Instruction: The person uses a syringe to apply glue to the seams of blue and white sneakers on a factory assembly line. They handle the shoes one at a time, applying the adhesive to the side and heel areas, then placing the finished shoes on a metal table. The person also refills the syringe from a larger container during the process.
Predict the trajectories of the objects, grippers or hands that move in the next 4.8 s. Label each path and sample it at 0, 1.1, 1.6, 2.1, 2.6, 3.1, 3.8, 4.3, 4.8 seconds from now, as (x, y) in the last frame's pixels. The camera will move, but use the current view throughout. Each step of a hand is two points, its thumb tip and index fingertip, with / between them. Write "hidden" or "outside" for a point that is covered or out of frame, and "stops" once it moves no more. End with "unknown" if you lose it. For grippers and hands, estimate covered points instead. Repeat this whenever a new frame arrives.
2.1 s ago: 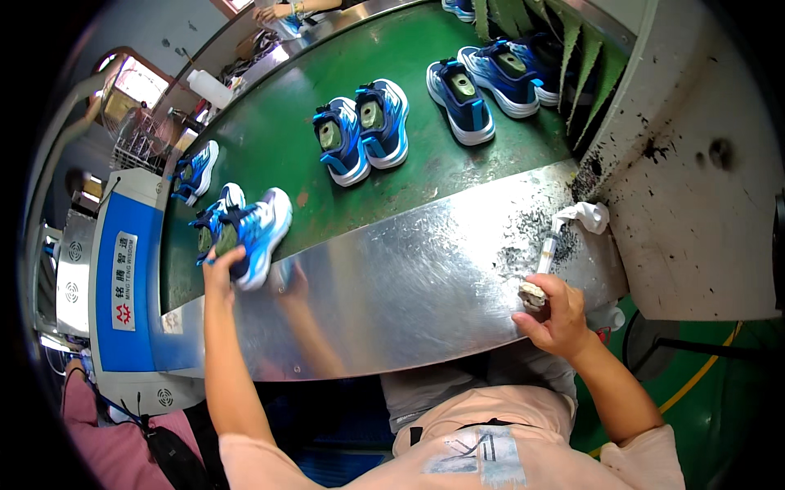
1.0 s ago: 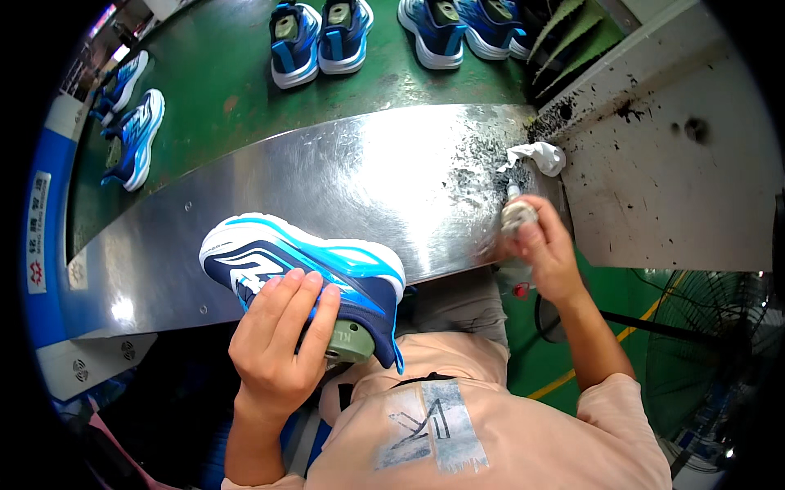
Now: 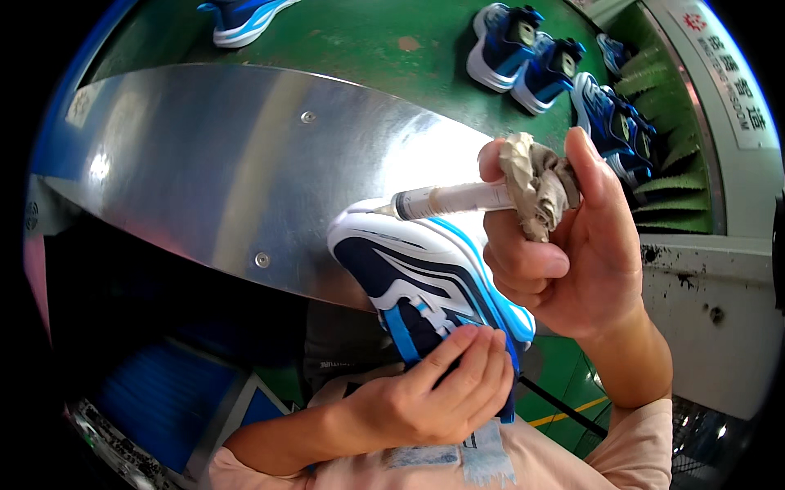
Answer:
blue and white sneaker: (423, 279) (423, 282) (438, 294) (477, 303) (500, 298) (528, 301) (542, 314) (542, 314) (533, 313)
glue syringe with taped grip: (478, 196) (546, 307) (555, 355) (560, 355) (558, 348) (578, 331) (582, 350) (560, 368) (595, 369)
left hand: (484, 384)/(494, 363) (475, 381)/(488, 364) (461, 370)/(478, 359) (469, 348)/(487, 335) (476, 327)/(509, 298) (492, 338)/(555, 263) (531, 320)/(565, 247) (545, 310)/(557, 247) (533, 303)/(563, 238)
right hand: (572, 115)/(474, 174) (638, 326)/(541, 305) (627, 374)/(547, 359) (621, 364)/(559, 358) (603, 364)/(545, 350) (599, 348)/(562, 331) (599, 385)/(561, 353) (564, 427)/(545, 382) (591, 411)/(595, 362)

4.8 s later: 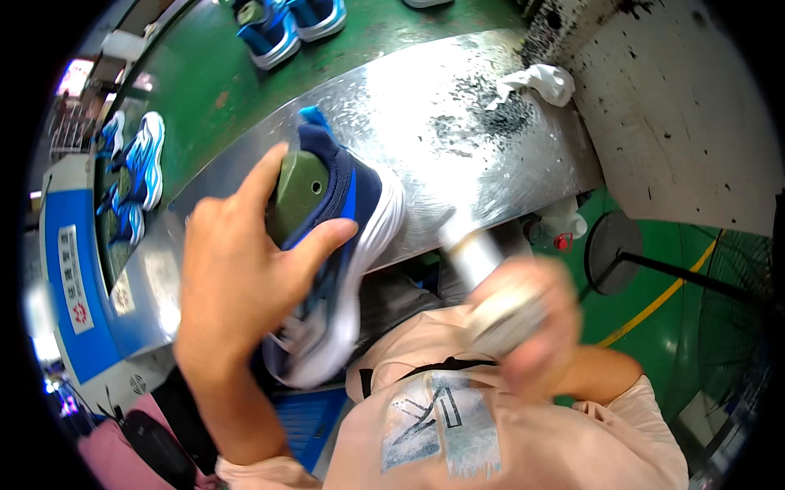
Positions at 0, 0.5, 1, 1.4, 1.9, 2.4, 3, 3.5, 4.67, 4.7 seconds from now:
blue and white sneaker: (331, 245) (291, 228) (285, 223) (295, 217) (294, 216) (291, 217) (240, 249) (221, 238) (182, 252) (182, 252)
glue syringe with taped grip: (481, 272) (359, 153) (340, 150) (455, 147) (426, 201) (408, 216) (539, 154) (501, 174) (513, 151) (508, 151)
crumpled white tissue: (545, 83) (545, 83) (545, 83) (545, 83) (545, 83) (545, 83) (545, 83) (545, 83) (460, 104) (456, 105)
left hand: (326, 235)/(287, 158) (250, 282)/(273, 246) (259, 267)/(279, 236) (254, 267)/(282, 218) (255, 266)/(282, 217) (257, 268)/(282, 216) (176, 234)/(168, 212) (195, 272)/(160, 235) (443, 95)/(447, 79) (442, 95)/(447, 83)
right hand: (500, 358)/(493, 254) (345, 210)/(350, 135) (336, 215)/(325, 145) (436, 192)/(445, 143) (518, 146)/(430, 187) (517, 193)/(414, 218) (586, 152)/(543, 147) (495, 212)/(490, 184) (512, 167)/(517, 133) (509, 167)/(512, 134)

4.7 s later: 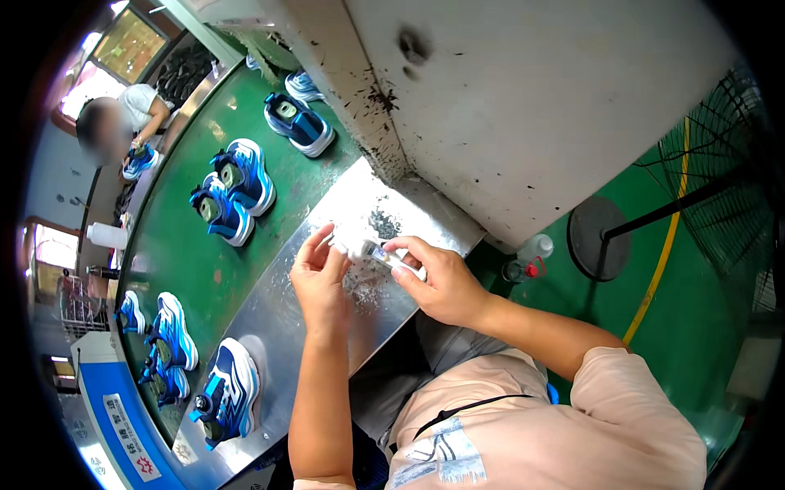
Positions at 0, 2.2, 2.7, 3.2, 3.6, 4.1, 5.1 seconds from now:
glue syringe with taped grip: (392, 260) (537, 246) (590, 248) (614, 308) (293, 358) (200, 282) (340, 323)
white plastic glue bottle: (535, 249) (542, 244) (599, 252) (615, 357) (311, 390) (219, 320) (289, 318)
crumpled white tissue: (348, 246) hidden hidden hidden hidden hidden (407, 205)
right hand: (397, 271)/(391, 246) (537, 252)/(540, 242) (592, 263)/(590, 243) (617, 336)/(623, 284) (330, 381)/(276, 339) (220, 297)/(198, 271) (374, 329)/(361, 319)

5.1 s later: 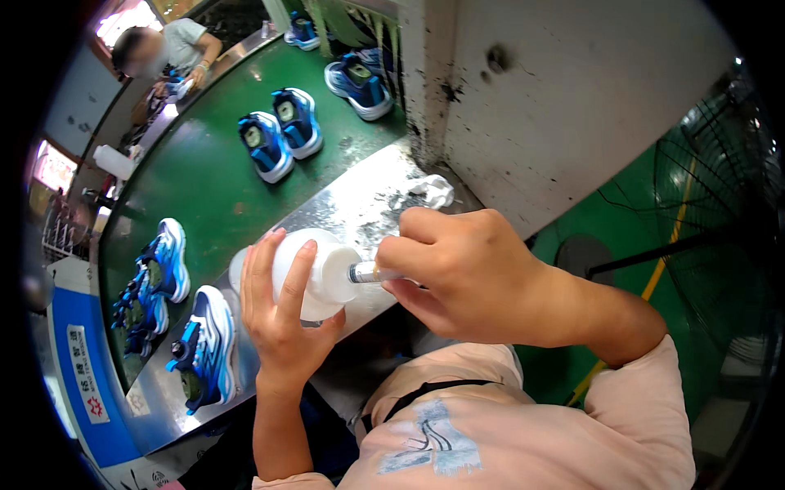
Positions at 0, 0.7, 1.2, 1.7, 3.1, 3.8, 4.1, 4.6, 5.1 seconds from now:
glue syringe with taped grip: (374, 272) (363, 328) (359, 350) (366, 361) (375, 370) (376, 369) (382, 361) (422, 285) (570, 333)
white plastic glue bottle: (300, 273) (285, 281) (277, 285) (277, 285) (277, 285) (277, 285) (277, 285) (244, 256) (546, 337)
left hand: (325, 300)/(311, 245) (346, 358)/(342, 346) (341, 347)/(359, 335) (341, 354)/(362, 345) (336, 351)/(355, 343) (334, 352)/(353, 341) (365, 378)/(361, 366) (260, 281)/(217, 224) (561, 371)/(557, 278)
right hand: (404, 283)/(397, 270) (360, 327)/(355, 312) (372, 371)/(386, 347) (382, 389)/(411, 384) (412, 410)/(446, 402) (426, 416)/(457, 406) (402, 381)/(388, 361) (415, 324)/(412, 302) (568, 376)/(579, 308)

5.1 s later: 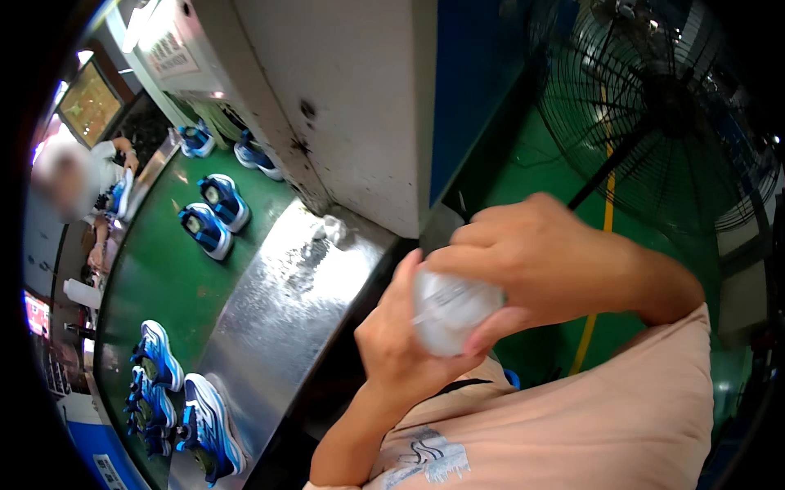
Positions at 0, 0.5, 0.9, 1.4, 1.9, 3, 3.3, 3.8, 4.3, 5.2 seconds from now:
glue syringe with taped grip: (454, 294) (521, 262) (491, 257) (475, 268) (506, 263) (317, 248) (325, 255) (330, 256) (385, 242) (225, 328)
white plastic glue bottle: (451, 309) (509, 269) (485, 258) (468, 268) (479, 259) stops
crumpled white tissue: (330, 230) (330, 230) (330, 230) (330, 230) (330, 230) (305, 272) (301, 262) (309, 244) (334, 205) (298, 222)
left hand: (484, 334)/(422, 251) (376, 219)/(337, 176) (372, 195)/(293, 166) (378, 203)/(297, 183) (302, 241)/(296, 248) (296, 261)/(305, 270) (294, 266)/(304, 264) (300, 246)/(308, 255) (327, 204)/(318, 211) (172, 335)/(185, 324)
right hand: (478, 335)/(450, 269) (515, 272)/(520, 250) (486, 265)/(492, 249) (473, 274)/(475, 259) (501, 267)/(500, 258) (308, 261)/(316, 255) (330, 263)/(341, 258) (327, 279)/(348, 284) (362, 253)/(372, 263) (232, 344)/(224, 322)

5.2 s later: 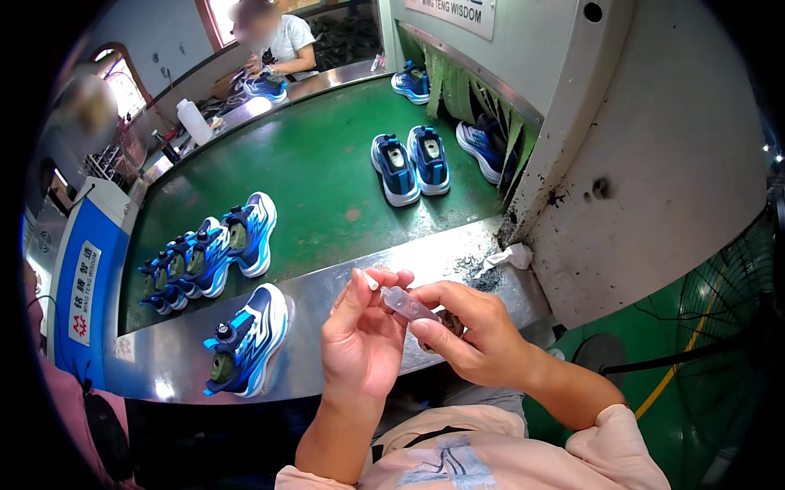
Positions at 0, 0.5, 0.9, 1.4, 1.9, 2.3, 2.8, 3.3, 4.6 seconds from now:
blue and white sneaker: (249, 343) (249, 343) (249, 343) (248, 333) (285, 310) (286, 309) (302, 307) (302, 307) (341, 363)
glue syringe with taped grip: (415, 311) (421, 348) (431, 287) (447, 249) (450, 223) (432, 236) (443, 238) (505, 282) (493, 317)
left hand: (347, 276)/(375, 279) (373, 304)/(398, 318) (320, 239)/(330, 249) (239, 337)/(211, 309) (280, 306)/(252, 277) (278, 305)/(258, 284) (297, 321)/(274, 290) (287, 323)/(269, 288) (330, 388)/(320, 370)
right hand: (414, 332)/(414, 304) (427, 336)/(398, 350) (453, 278)/(416, 289) (451, 290)/(426, 246) (450, 243)/(430, 229) (427, 255)/(416, 227) (445, 259)/(427, 238) (510, 302)/(515, 284) (533, 316)/(495, 298)

